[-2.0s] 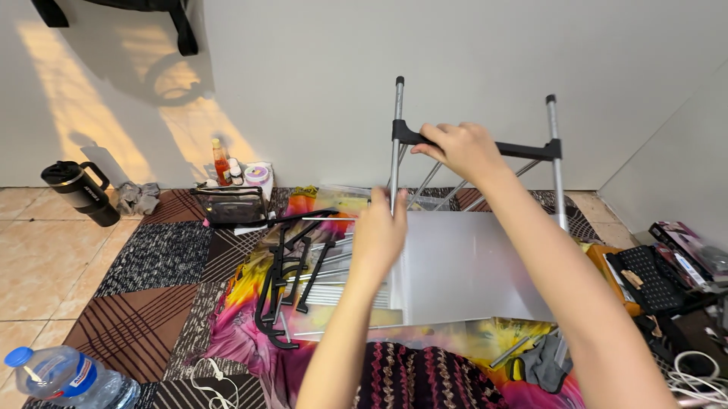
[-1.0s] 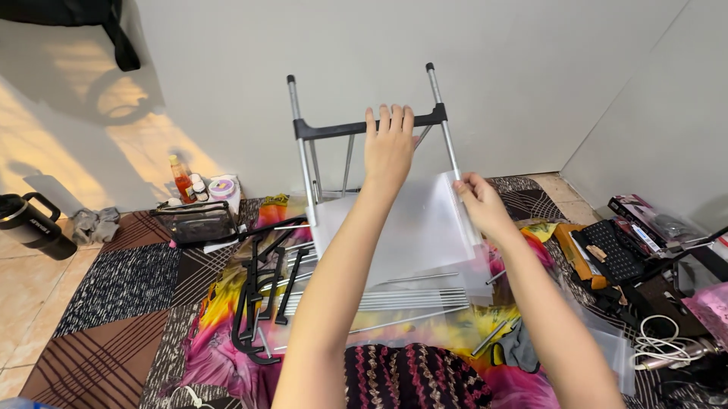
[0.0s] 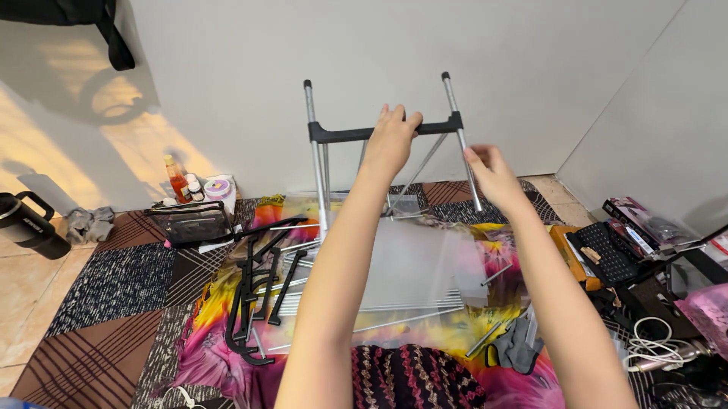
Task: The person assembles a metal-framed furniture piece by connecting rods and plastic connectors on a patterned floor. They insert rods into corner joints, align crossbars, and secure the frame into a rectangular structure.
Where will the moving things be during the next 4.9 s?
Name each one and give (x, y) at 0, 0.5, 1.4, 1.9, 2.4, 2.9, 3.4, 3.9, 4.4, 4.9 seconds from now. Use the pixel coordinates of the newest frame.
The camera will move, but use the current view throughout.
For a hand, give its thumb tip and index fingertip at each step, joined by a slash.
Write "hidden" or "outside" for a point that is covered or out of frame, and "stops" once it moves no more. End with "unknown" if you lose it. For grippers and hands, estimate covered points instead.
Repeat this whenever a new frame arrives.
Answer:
metal rack frame with black connectors: (370, 165) (385, 157) (375, 154) (372, 163) stops
translucent plastic panel: (392, 261) (362, 245) (350, 202) (355, 169) (374, 174) (435, 241) (509, 278) (558, 327) (546, 328) (523, 309)
short silver metal rod: (318, 187) (323, 162) (302, 131) (308, 113) (315, 121) stops
left hand: (415, 132)/(419, 119) (336, 189)/(315, 190) (321, 148)/(321, 160) (328, 121)/(319, 119) (336, 143)/(329, 141) (381, 229)/(382, 224) (459, 277)/(460, 278) (510, 323)/(510, 318) (494, 325)/(484, 307) (470, 272)/(467, 271)
right hand: (468, 150)/(473, 149) (456, 132)/(447, 140) (447, 117)/(441, 108) (467, 90)/(443, 94) (493, 114)/(477, 117) (491, 242)/(484, 237) (564, 310)/(567, 303) (596, 354)/(615, 360) (587, 352)/(609, 363) (513, 259)/(519, 260)

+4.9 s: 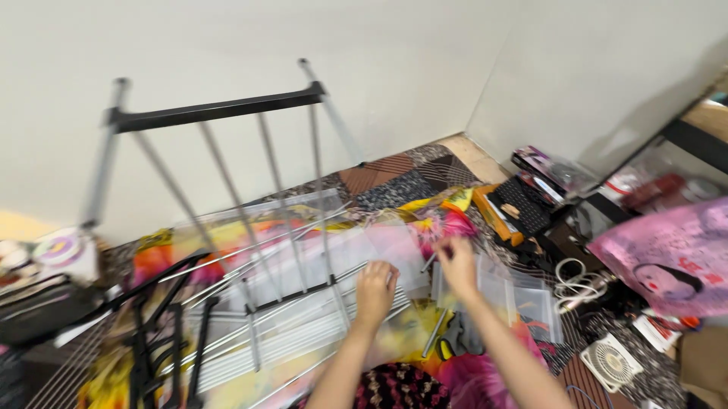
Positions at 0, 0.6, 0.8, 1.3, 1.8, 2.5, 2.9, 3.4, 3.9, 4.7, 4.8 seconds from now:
metal rack frame with black connectors: (245, 193) (252, 195) (248, 187) (277, 187) (294, 194) (248, 202) (232, 218) (235, 230) (235, 247) (233, 238) (236, 240)
short silver metal rod: (100, 180) (95, 180) (108, 226) (280, 265) (362, 268) (307, 244) (295, 255) (286, 270) (278, 284) (276, 272) (285, 267)
left hand: (397, 274)/(393, 273) (51, 222)/(22, 216) (49, 202)/(58, 200) (174, 183)/(209, 173) (290, 195)/(306, 206) (229, 187)/(249, 205) (228, 203)/(243, 216) (234, 210)/(245, 221) (220, 223)/(235, 230) (220, 222)/(234, 227) (226, 221)/(239, 227)
right hand: (436, 245)/(443, 244) (319, 122)/(325, 139) (338, 133)/(340, 149) (382, 126)/(381, 129) (334, 197)/(357, 247) (264, 231)/(305, 223) (259, 228)/(293, 242) (248, 254)/(275, 239) (259, 252)/(283, 252) (252, 250)/(289, 257) (251, 256)/(287, 243)

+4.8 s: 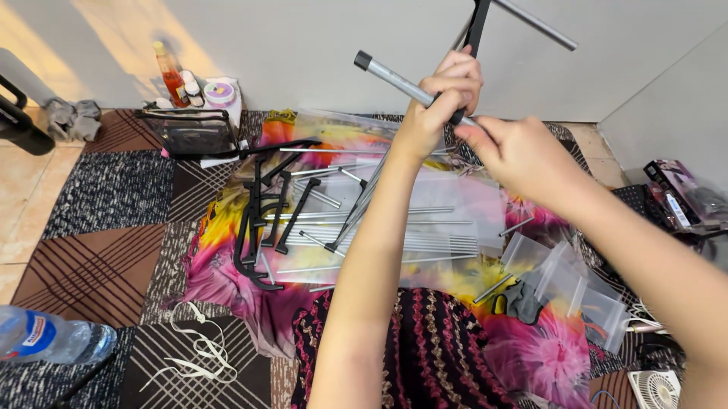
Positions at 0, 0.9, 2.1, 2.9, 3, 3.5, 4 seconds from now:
short silver metal rod: (514, 148) (522, 151) (521, 165) (530, 174) (525, 166) (520, 162) (526, 173)
left hand: (464, 96)/(458, 109) (460, 102)/(456, 113) (461, 111)/(460, 112) (477, 116)/(472, 123) (478, 116)/(471, 124) (471, 107)/(465, 117) (471, 117)/(469, 128)
right hand: (457, 137)/(479, 142) (464, 137)/(497, 141) (470, 136)/(482, 168) (483, 133)/(489, 168) (479, 142)/(488, 171) (467, 146)/(479, 148) (490, 152)/(491, 176)

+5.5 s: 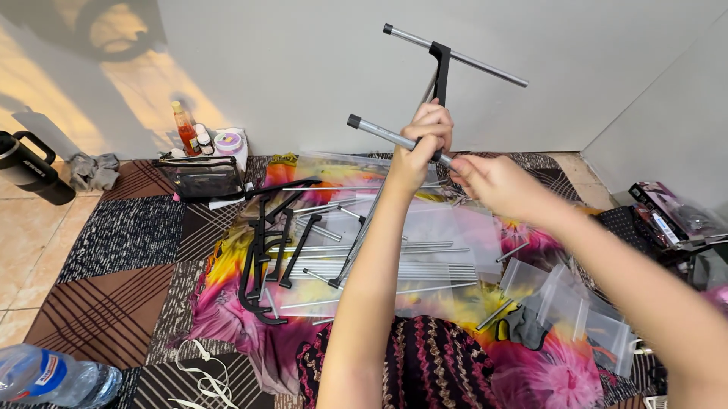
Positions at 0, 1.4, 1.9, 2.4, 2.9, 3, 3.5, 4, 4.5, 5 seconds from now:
metal rack frame with black connectors: (392, 170) (393, 137) (393, 137) (393, 137) (393, 137) (393, 137) (397, 142) (376, 155) (372, 153) (370, 155)
short silver metal rod: (495, 185) (523, 235) (516, 299) (503, 294) (498, 305) stops
left hand: (439, 139)/(438, 144) (413, 235)/(389, 221) (494, 314)/(491, 295) (491, 318)/(480, 290) (491, 228)/(484, 200) (493, 199)/(487, 168) (449, 78)/(442, 44) (356, 108)/(356, 98) (353, 127)/(355, 124) (373, 107)/(369, 117)
right hand: (456, 166)/(461, 177) (520, 243)/(514, 236) (510, 300)/(509, 298) (498, 295)/(508, 292) (487, 229)/(499, 212) (488, 201)/(499, 181) (438, 85)/(439, 61) (371, 70)/(373, 95) (392, 88)/(398, 61) (395, 92)/(396, 63)

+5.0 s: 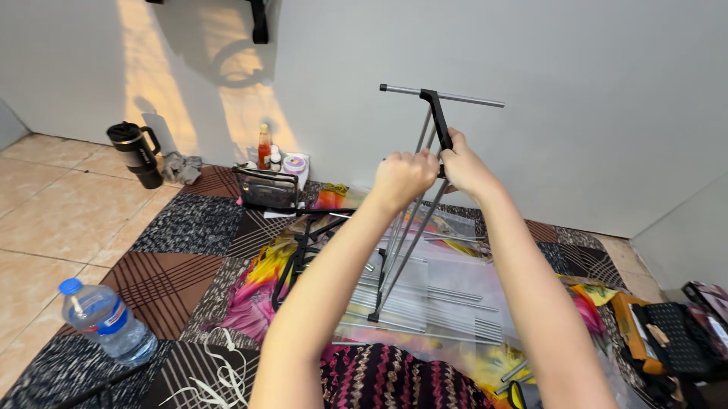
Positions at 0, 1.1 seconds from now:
left hand: (427, 160)/(423, 167) (434, 178)/(427, 181)

